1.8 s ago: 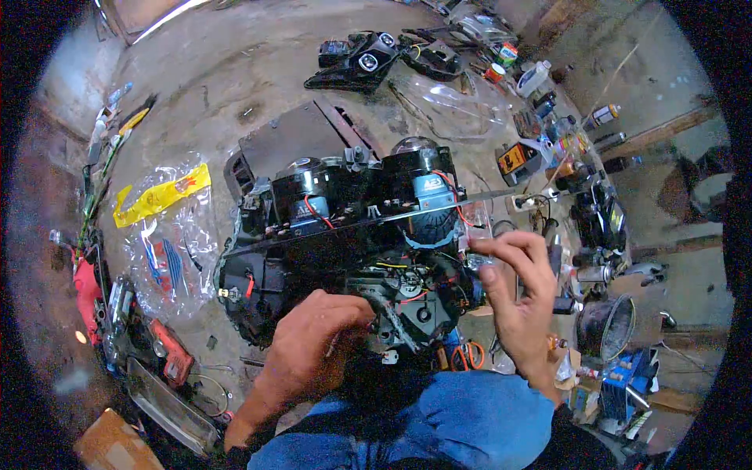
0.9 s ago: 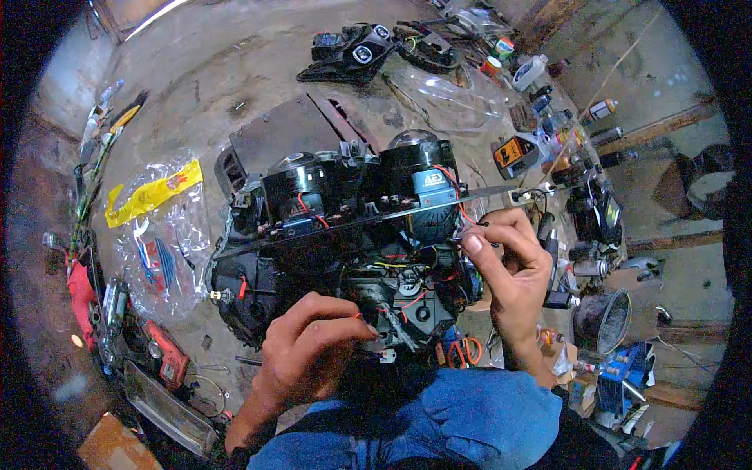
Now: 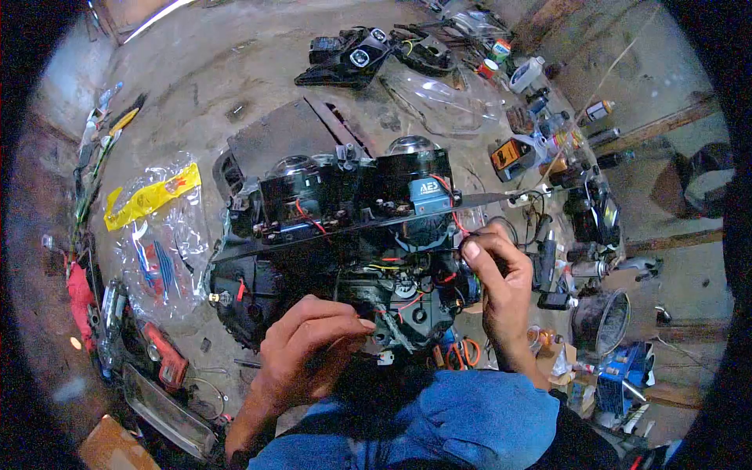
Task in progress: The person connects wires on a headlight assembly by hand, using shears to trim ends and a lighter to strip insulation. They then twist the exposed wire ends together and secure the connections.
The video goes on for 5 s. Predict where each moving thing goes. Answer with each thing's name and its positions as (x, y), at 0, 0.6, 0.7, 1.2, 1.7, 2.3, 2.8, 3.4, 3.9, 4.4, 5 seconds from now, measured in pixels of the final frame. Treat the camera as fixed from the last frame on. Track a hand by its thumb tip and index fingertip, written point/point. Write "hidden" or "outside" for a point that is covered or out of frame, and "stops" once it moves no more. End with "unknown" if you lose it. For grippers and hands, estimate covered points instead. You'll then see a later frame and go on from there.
black mounting plate with two blue projector lamps: (355, 219) (355, 219) (355, 219) (355, 219) (355, 219) (355, 219) (353, 227) (357, 222) (338, 224) (351, 214) (362, 229)
thin red and black lamp wires: (462, 235) (405, 246) (398, 249) (436, 227) (435, 229) (443, 247) stops
left hand: (362, 338)/(365, 322) (371, 339)/(378, 325) (371, 338)/(378, 322) (363, 334)/(367, 319) (360, 335)/(362, 323) (323, 320)/(313, 295) (277, 255)/(245, 228) (248, 253)/(246, 244) (231, 252)/(230, 245) (225, 230)/(219, 227) (249, 222)/(247, 207)
right hand: (464, 250)/(461, 256) (419, 249)/(409, 242) (416, 252)/(406, 251) (456, 219)/(442, 236) (457, 223)/(441, 237) (487, 258)/(493, 236) (455, 234)/(479, 211) (477, 219)/(478, 203) (468, 225)/(478, 209) (484, 201)/(487, 184) (480, 210)/(478, 212)

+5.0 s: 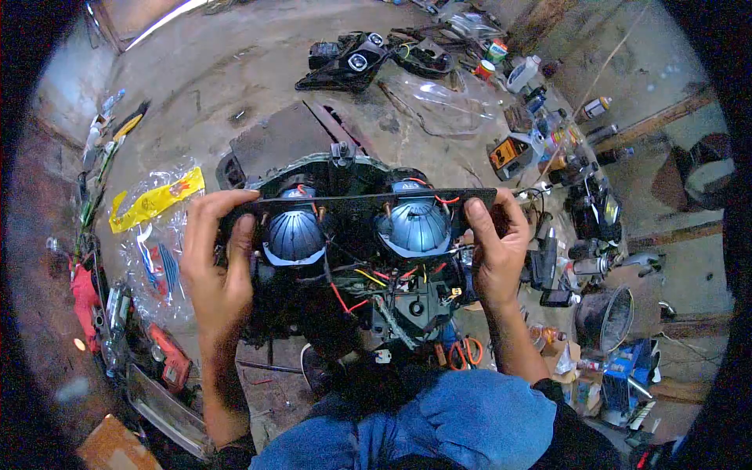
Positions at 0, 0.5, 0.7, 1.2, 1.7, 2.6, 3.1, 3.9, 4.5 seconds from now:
large black headlight housing: (350, 276) (334, 279) stops
thin red and black lamp wires: (435, 256) (435, 256) (435, 256) (435, 256) (435, 256) (350, 264) (346, 259) (351, 237) (366, 227)
left hand: (250, 215)/(249, 201) (250, 216)/(250, 188) (246, 222)/(246, 186) (242, 227)/(238, 180) (337, 287)/(339, 261) (329, 275)/(322, 256) (331, 269)/(328, 250) (327, 246)/(324, 239) (338, 238)/(332, 229)
right hand: (472, 201)/(470, 203) (461, 204)/(461, 201) (450, 210)/(454, 200) (455, 211)/(460, 193) (422, 312)/(417, 288) (355, 284)/(365, 263) (365, 272)/(362, 256) (364, 250)/(371, 236) (376, 240)/(379, 226)

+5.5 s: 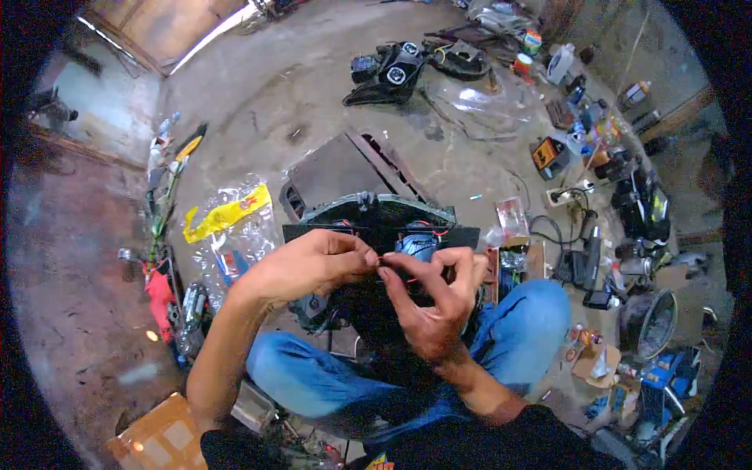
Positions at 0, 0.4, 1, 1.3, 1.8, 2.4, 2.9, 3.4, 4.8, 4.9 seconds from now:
thin red and black lamp wires: (381, 260) (379, 266) (385, 281) (386, 285) (388, 288) (384, 286) (380, 286) (378, 287) (380, 276) (377, 276)
left hand: (372, 260)/(374, 273) (374, 264)/(376, 272) (373, 279)/(376, 282) (372, 286)/(374, 290) (378, 288)/(375, 286) (372, 291)/(372, 287) (373, 284)/(377, 285) (370, 288)/(373, 286) (372, 276)/(378, 281) (372, 275)/(379, 279)
right hand: (389, 276)/(398, 258) (388, 280)/(391, 263) (392, 292)/(394, 282) (389, 296)/(391, 288) (391, 296)/(398, 290) (389, 304)/(398, 293) (385, 300)/(387, 288) (382, 296)/(387, 286) (393, 297)/(384, 282) (391, 296)/(383, 280)

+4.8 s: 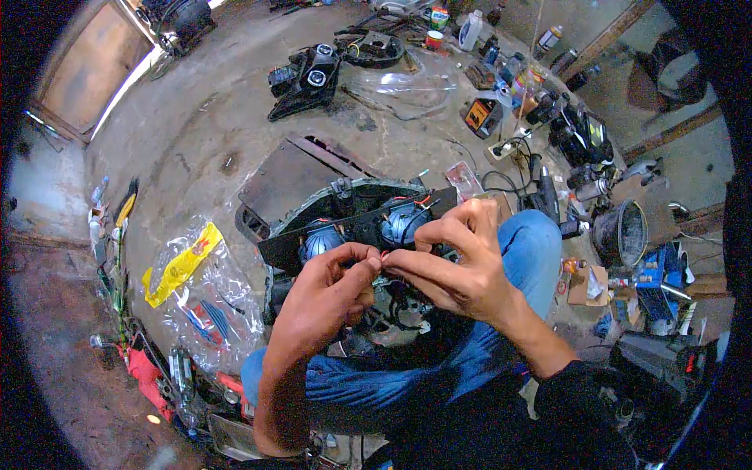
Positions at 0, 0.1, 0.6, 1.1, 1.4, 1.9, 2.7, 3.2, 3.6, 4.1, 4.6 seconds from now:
thin red and black lamp wires: (383, 257) (382, 258) (381, 257) (387, 253) (378, 254) (367, 261) (360, 264) (375, 261) stops
left hand: (377, 259)/(381, 265) (376, 258)/(382, 262) (377, 256)/(379, 255) (382, 261)/(374, 255) (357, 257)/(349, 249) (359, 270)/(351, 261) (333, 270)/(334, 246) (350, 266)/(349, 252) (361, 273)/(354, 262) (362, 268)/(351, 254) (365, 268)/(358, 255)
right hand: (406, 272)/(397, 258) (404, 272)/(396, 255) (391, 264)/(394, 243) (399, 260)/(396, 248) (426, 250)/(419, 221) (391, 270)/(386, 248) (394, 272)/(385, 247) (398, 263)/(394, 251) (394, 264)/(391, 250) stops

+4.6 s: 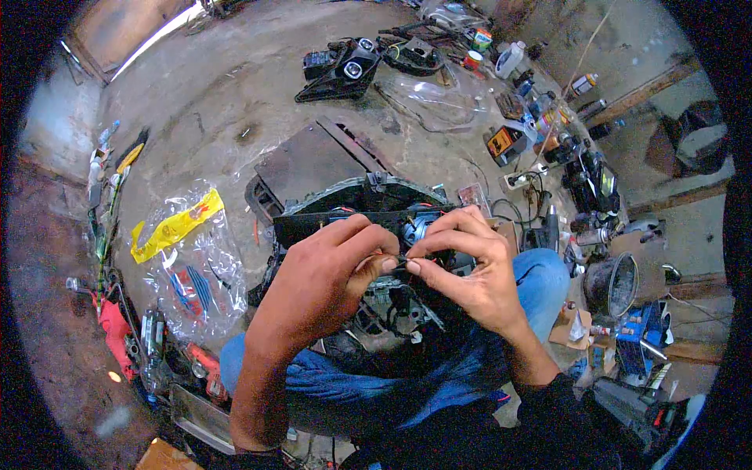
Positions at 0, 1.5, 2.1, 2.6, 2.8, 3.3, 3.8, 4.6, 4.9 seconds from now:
left hand: (389, 266)/(386, 252) (392, 260)/(387, 253) (398, 260)/(390, 253) (403, 263)/(390, 256) (402, 263)/(389, 256) (403, 263)/(392, 253) (381, 250)/(378, 239) (365, 249)/(348, 225) (358, 250)/(346, 232)
right hand: (415, 268)/(419, 252) (415, 266)/(415, 253) (417, 269)/(422, 253) (423, 268)/(427, 254) (422, 269)/(425, 253) (421, 267)/(425, 252) (576, 266)/(583, 242) (490, 342)/(501, 335) (503, 350)/(507, 346)

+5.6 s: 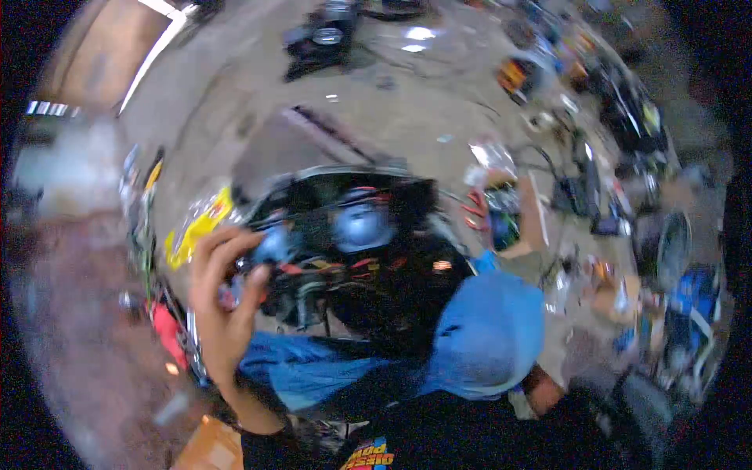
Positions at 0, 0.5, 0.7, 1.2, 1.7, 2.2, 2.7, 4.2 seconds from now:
thin red and black lamp wires: (311, 267) (295, 267) (293, 267) (303, 267) (311, 266) (306, 268) stops
yellow lighter with green top: (549, 291) (610, 274) (502, 369) (342, 314) (332, 312) (329, 313) (333, 311) (339, 317)
left hand: (262, 271)/(254, 242) (257, 273)/(249, 249) (260, 272)/(254, 247) (269, 274)/(264, 249) (281, 277)/(276, 259) stops
right hand: (495, 290)/(500, 280) (610, 275)/(615, 264) (515, 362)/(542, 319) (343, 317)/(360, 292) (331, 305)/(350, 284) (328, 305)/(345, 285) (333, 303)/(353, 284) (339, 308)/(356, 288)

